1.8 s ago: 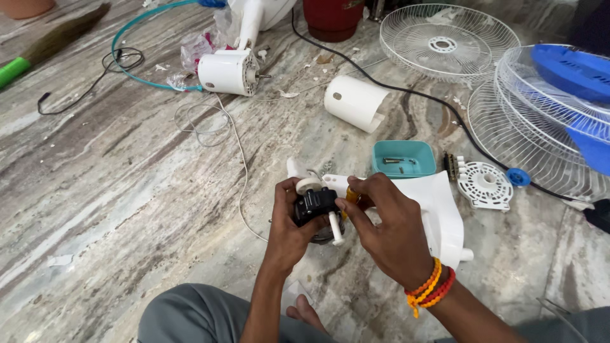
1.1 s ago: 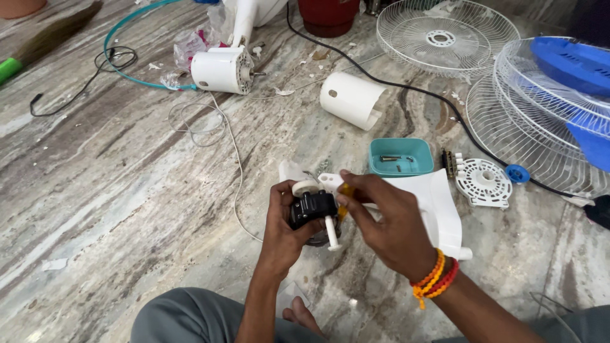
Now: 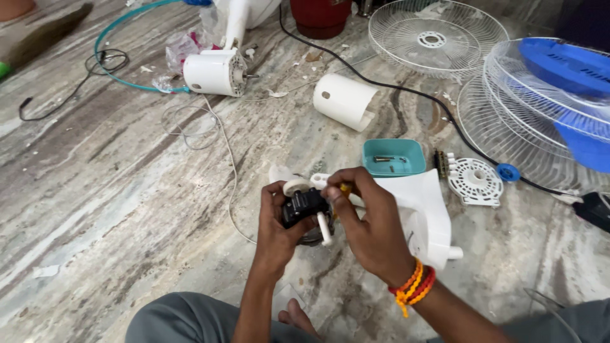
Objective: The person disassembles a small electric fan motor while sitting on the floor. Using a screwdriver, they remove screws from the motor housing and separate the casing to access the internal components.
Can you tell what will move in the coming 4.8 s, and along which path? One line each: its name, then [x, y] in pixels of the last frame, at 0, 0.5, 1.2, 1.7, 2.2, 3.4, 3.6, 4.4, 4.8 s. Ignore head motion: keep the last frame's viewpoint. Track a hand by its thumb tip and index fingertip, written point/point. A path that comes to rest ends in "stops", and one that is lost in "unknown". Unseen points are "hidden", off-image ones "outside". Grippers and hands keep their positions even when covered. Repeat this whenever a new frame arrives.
yellow-handled screwdriver: [342, 193] [337, 218] [330, 206] [332, 211] [335, 216] [332, 211] [332, 212] [333, 219] hidden
right hand: [333, 191]/[331, 185] [357, 170]/[348, 197] [321, 171]/[346, 183] [313, 214]/[324, 199] [338, 204]/[358, 202] [334, 199]/[356, 193] [334, 214]/[353, 206] [338, 216]/[356, 208] [329, 220]/[344, 213]

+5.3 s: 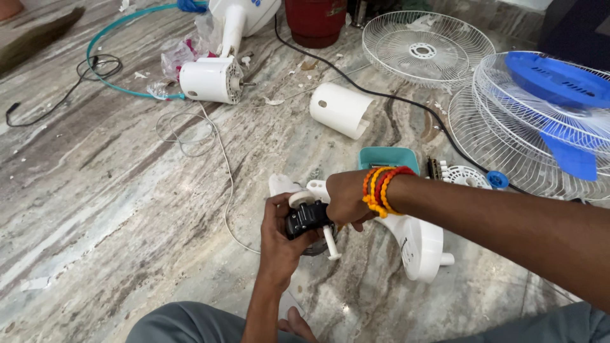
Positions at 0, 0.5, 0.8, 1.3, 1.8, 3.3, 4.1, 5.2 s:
left hand: [322, 233]/[297, 196] [312, 231]/[288, 196] [308, 227]/[285, 195] [311, 228]/[288, 194] [308, 227]/[286, 195] [318, 234]/[296, 197] [312, 233]/[291, 197] [312, 235]/[292, 198]
right hand: [342, 219]/[355, 227] [332, 231]/[336, 223] [347, 228]/[339, 225] [333, 226]/[343, 232] [349, 234]/[341, 227] [330, 221]/[338, 227] [329, 237]/[324, 230] [332, 233]/[340, 231]

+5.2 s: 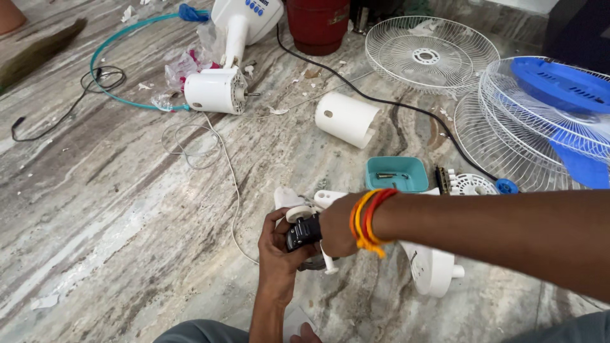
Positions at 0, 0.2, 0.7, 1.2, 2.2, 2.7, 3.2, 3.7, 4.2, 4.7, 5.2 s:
left hand: [316, 247]/[294, 209] [322, 248]/[299, 211] [323, 248]/[300, 210] [318, 244]/[297, 206] [325, 247]/[307, 210] [325, 248]/[305, 210] [328, 249]/[309, 209] [331, 251]/[314, 212] [328, 251]/[310, 211] [329, 252]/[313, 210] [326, 247]/[307, 208]
right hand: [336, 245]/[344, 242] [345, 241]/[358, 247] [347, 257]/[339, 252] [340, 248]/[339, 242] [348, 256]/[346, 245] [355, 243]/[350, 243] [346, 250]/[344, 239] [361, 251]/[366, 250] [340, 245]/[344, 229] [360, 249]/[355, 250] [350, 246]/[346, 245]

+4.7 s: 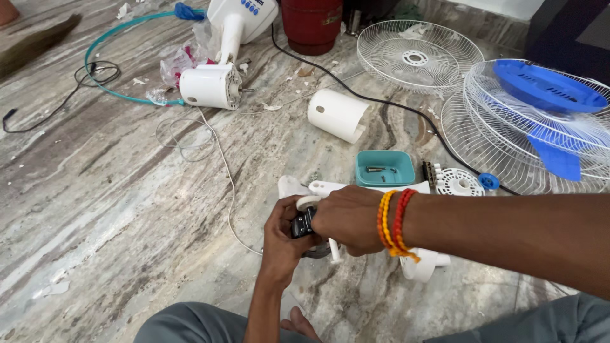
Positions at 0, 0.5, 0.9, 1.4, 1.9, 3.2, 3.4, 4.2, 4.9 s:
left hand: [323, 239]/[309, 199] [320, 234]/[303, 197] stops
right hand: [353, 233]/[348, 235] [343, 231]/[339, 230] [340, 231]/[344, 226] [339, 223]/[337, 223] [337, 224]/[336, 221] [340, 224]/[346, 222] [338, 225]/[339, 222] [336, 229]/[338, 222] [331, 232]/[333, 222]

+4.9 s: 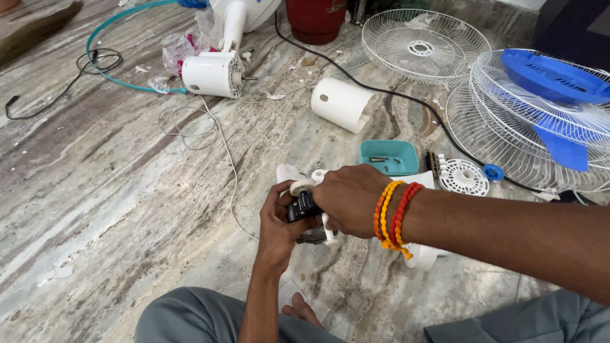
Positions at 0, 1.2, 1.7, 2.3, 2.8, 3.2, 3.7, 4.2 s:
right hand: [334, 220]/[336, 210] [341, 213]/[337, 210] [337, 212]/[340, 209] [342, 209]/[345, 205] [335, 214]/[326, 208] [339, 210]/[343, 203] [328, 206]/[343, 203] [330, 223]/[344, 207]

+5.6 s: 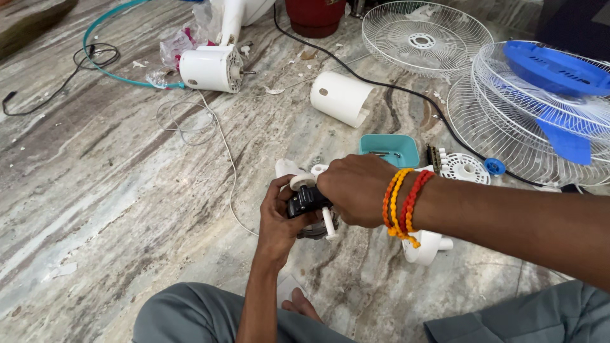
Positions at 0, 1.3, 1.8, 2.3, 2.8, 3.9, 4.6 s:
right hand: [342, 203]/[343, 199] [327, 218]/[338, 203] [327, 218]/[337, 203] [330, 212]/[340, 204] [331, 205]/[339, 201] [334, 214]/[334, 200] [335, 208]/[339, 197]

